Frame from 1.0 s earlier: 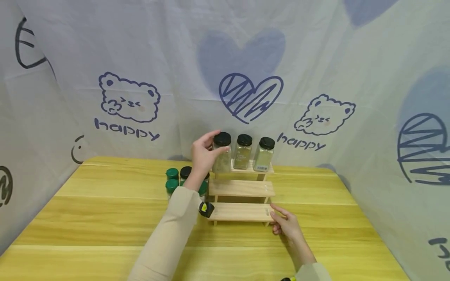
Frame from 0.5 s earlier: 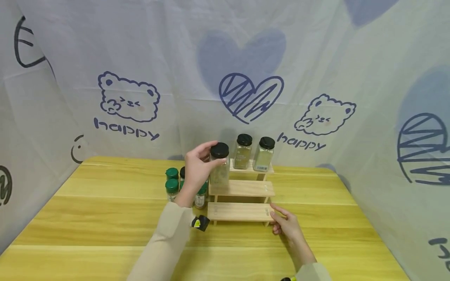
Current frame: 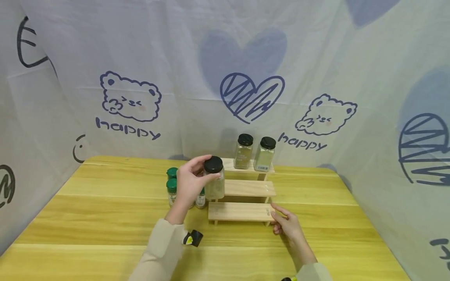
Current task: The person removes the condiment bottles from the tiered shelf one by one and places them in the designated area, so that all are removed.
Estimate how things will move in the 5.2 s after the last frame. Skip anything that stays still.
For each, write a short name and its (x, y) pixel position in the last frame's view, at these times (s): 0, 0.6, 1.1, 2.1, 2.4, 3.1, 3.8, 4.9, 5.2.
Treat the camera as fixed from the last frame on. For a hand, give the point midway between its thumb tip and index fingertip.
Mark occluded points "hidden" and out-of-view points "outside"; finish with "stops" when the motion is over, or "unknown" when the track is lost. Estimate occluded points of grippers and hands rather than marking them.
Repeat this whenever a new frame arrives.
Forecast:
black-lidded glass jar of grayish spice: (214, 179) (209, 190) (205, 204) (196, 212) (197, 211) (200, 209) (200, 210) stops
left hand: (215, 163) (211, 177) (205, 187) (200, 196) (200, 196) (202, 195) (201, 192) (216, 179) (220, 174)

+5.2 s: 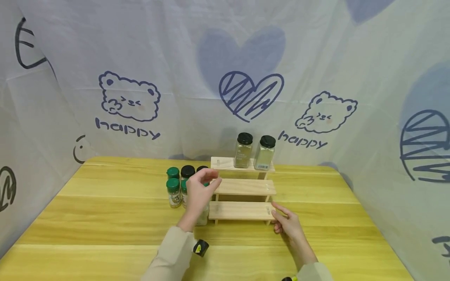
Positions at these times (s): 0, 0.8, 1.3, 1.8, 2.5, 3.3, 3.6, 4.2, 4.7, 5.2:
black-lidded glass jar of brown spice: (243, 151) (243, 151) (243, 151) (243, 151) (244, 151) (245, 153) (243, 154) (239, 166) (237, 177) (230, 189)
left hand: (220, 173) (234, 157) (240, 145) (244, 139) (245, 139) (246, 141) (244, 143) (241, 153) (238, 165) (231, 177)

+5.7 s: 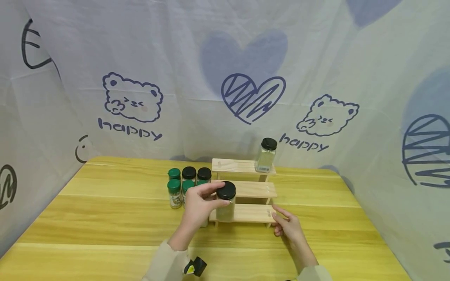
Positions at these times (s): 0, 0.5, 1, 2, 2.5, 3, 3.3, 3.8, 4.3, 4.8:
black-lidded glass jar of brown spice: (226, 202) (213, 212) (196, 216) (179, 214) (181, 211) stops
left hand: (225, 189) (212, 199) (196, 204) (181, 202) (183, 200) (182, 200) (183, 199) (175, 195) (181, 194) (196, 197)

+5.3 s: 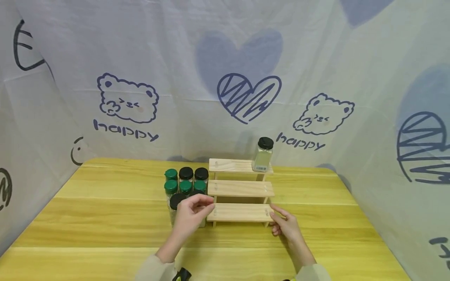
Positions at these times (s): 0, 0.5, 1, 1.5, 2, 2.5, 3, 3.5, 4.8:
left hand: (215, 200) (227, 198) (234, 191) (243, 180) (250, 167) (255, 156) (258, 147) (261, 144) (260, 148)

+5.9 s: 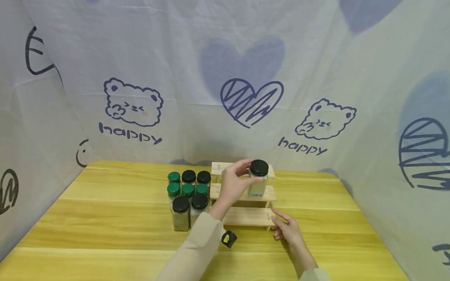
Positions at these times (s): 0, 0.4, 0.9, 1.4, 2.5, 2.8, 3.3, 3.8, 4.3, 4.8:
black-lidded labeled jar of pale spice: (258, 179) (252, 187) (241, 195) (223, 201) (186, 209) (177, 209) (163, 211) (158, 210) (163, 208) (164, 209)
left hand: (255, 167) (250, 174) (239, 182) (221, 189) (185, 198) (174, 199) (161, 200) (158, 198) (163, 196) (164, 198)

